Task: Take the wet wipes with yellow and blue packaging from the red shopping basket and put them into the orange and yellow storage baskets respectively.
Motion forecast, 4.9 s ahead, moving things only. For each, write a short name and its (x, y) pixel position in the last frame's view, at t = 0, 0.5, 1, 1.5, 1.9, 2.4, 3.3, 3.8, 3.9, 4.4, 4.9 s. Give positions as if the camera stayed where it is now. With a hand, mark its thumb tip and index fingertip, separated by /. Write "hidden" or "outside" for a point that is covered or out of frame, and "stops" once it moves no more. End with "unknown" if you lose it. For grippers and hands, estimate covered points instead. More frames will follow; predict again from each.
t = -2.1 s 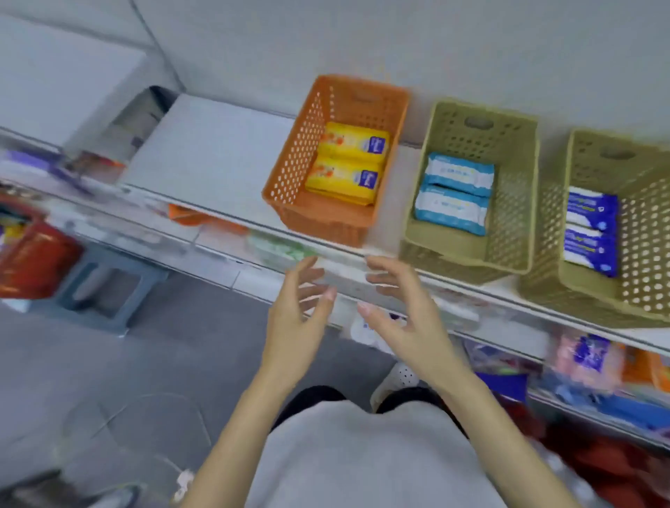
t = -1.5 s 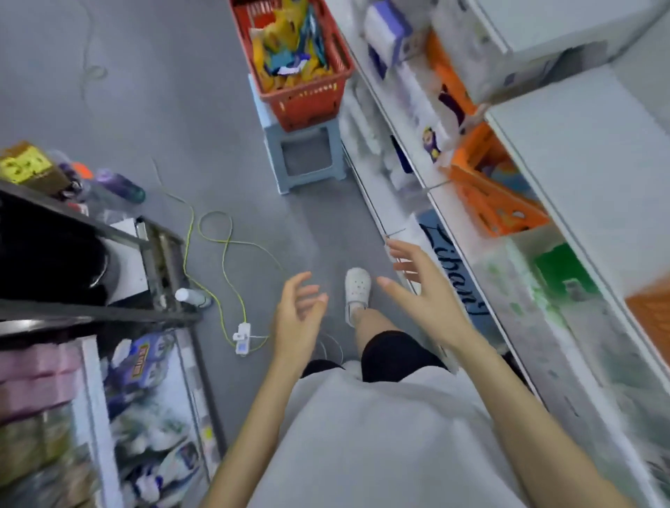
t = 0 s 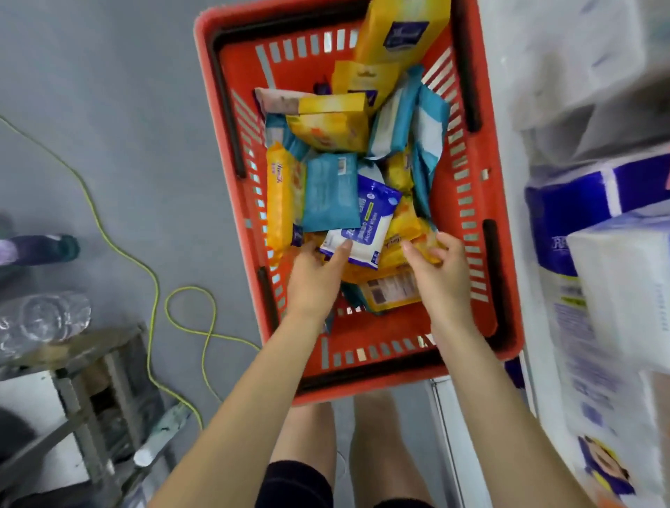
blue and white alcohol wipes pack: (363, 220) (364, 222) (363, 253) (614, 271) hidden hidden hidden hidden hidden outside outside
yellow wet wipes pack: (410, 251) (411, 250) (426, 259) hidden hidden hidden hidden hidden hidden outside outside
left hand: (347, 238)/(337, 242) (355, 231)/(350, 231) (361, 271)/(349, 263) (556, 287)/(551, 230) unknown
right hand: (407, 238)/(432, 228) (400, 256)/(406, 252) (432, 267)/(434, 266) unknown

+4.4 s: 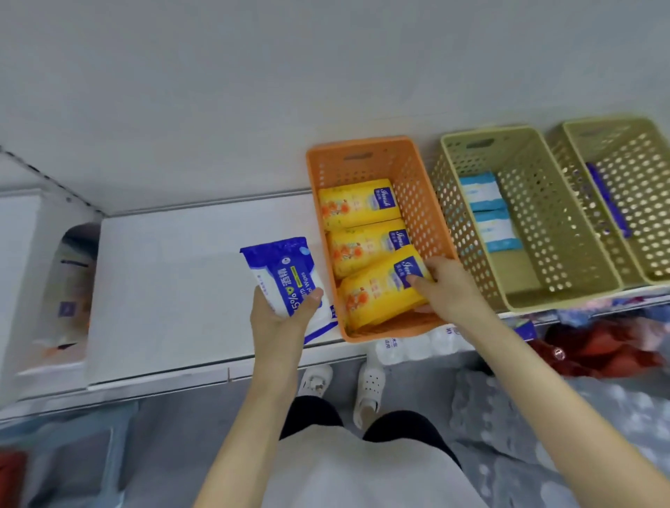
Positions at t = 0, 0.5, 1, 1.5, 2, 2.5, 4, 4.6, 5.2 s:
blue and white alcohol wipes pack: (290, 287) (293, 282) (296, 280) (286, 264) (525, 233) outside (623, 261) (639, 256) (639, 256)
yellow wet wipes pack: (385, 287) (390, 297) (386, 301) (382, 302) (401, 299) stops
left hand: (319, 286)/(289, 273) (322, 280)/(290, 268) (322, 275)/(295, 264) (306, 257)/(285, 247) (506, 210)/(518, 215) (660, 208)/outside (633, 219)/(593, 188) (645, 220)/(610, 193) (442, 461)/(440, 441)
right hand: (406, 274)/(405, 273) (407, 291)/(421, 276) (399, 304)/(410, 279) (393, 282)/(409, 283) (524, 252)/(510, 243) outside (604, 252)/(587, 246) (613, 238)/(612, 234) (505, 459)/(471, 409)

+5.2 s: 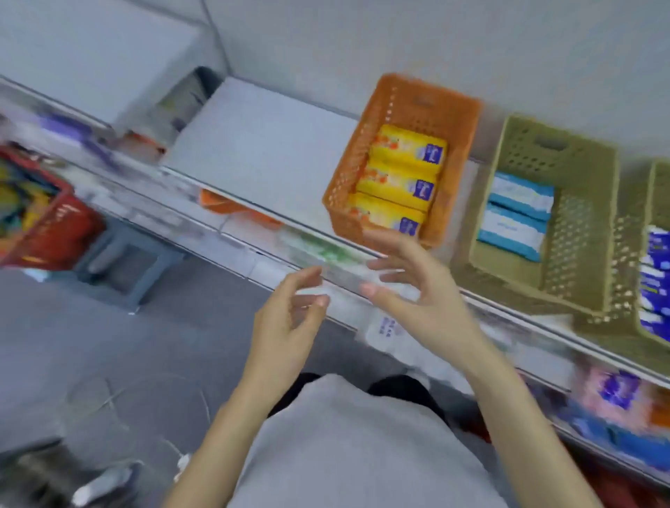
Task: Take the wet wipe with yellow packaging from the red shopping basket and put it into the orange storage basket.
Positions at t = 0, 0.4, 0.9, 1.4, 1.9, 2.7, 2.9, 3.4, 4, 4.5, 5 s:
yellow wet wipes pack: hidden (40, 209) (40, 209) (40, 209) (39, 207) (49, 210) (48, 208) (19, 194) outside outside outside
left hand: (326, 296)/(330, 270) (65, 376)/(41, 364) outside outside outside outside outside outside outside outside outside
right hand: (360, 285)/(360, 237) (101, 329)/(99, 291) outside outside (16, 203)/(40, 196) (28, 207)/(39, 207) (32, 207)/(33, 206) (1, 182)/(9, 180) outside outside outside

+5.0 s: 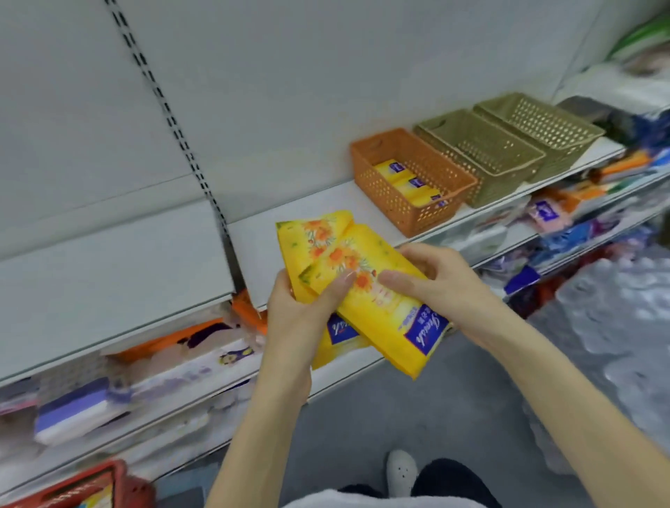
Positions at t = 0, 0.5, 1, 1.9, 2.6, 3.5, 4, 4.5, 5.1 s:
yellow wet wipes pack: (314, 283) (387, 181) (369, 161) (368, 165) (386, 143) (418, 151) (410, 179) (403, 186) (405, 181)
yellow wet wipes pack: (377, 296) (430, 186) (436, 147) (384, 166) stops
left hand: (351, 272)/(326, 260) (415, 179)/(383, 181) (373, 155)/(357, 158) (364, 157)/(352, 166) (384, 135)/(378, 137) (397, 151)/(391, 149) (401, 175)/(376, 179) (401, 180)/(387, 186) (400, 181)/(387, 187)
right hand: (375, 275)/(376, 267) (451, 210)/(444, 203) (456, 149)/(449, 149) (400, 161)/(399, 169) (409, 132)/(392, 148) (436, 142)/(430, 144) (422, 168)/(425, 175) (415, 178)/(418, 185) (413, 190)/(402, 181)

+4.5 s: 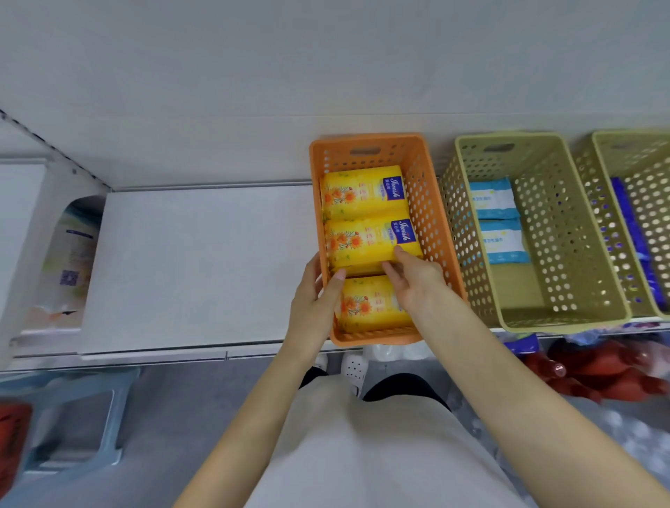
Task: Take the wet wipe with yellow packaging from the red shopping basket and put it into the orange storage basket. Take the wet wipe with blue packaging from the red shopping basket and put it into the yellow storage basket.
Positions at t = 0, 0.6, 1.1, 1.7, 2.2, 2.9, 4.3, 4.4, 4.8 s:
left hand: (343, 264)/(331, 248) (341, 265)/(331, 249) (340, 264)/(330, 248) (337, 264)/(332, 252) (261, 341)/(263, 324) outside outside outside outside
right hand: (390, 245)/(399, 247) (367, 274)/(365, 242) (377, 296)/(384, 275) (375, 297)/(381, 281) (334, 308)/(316, 270) outside outside outside outside

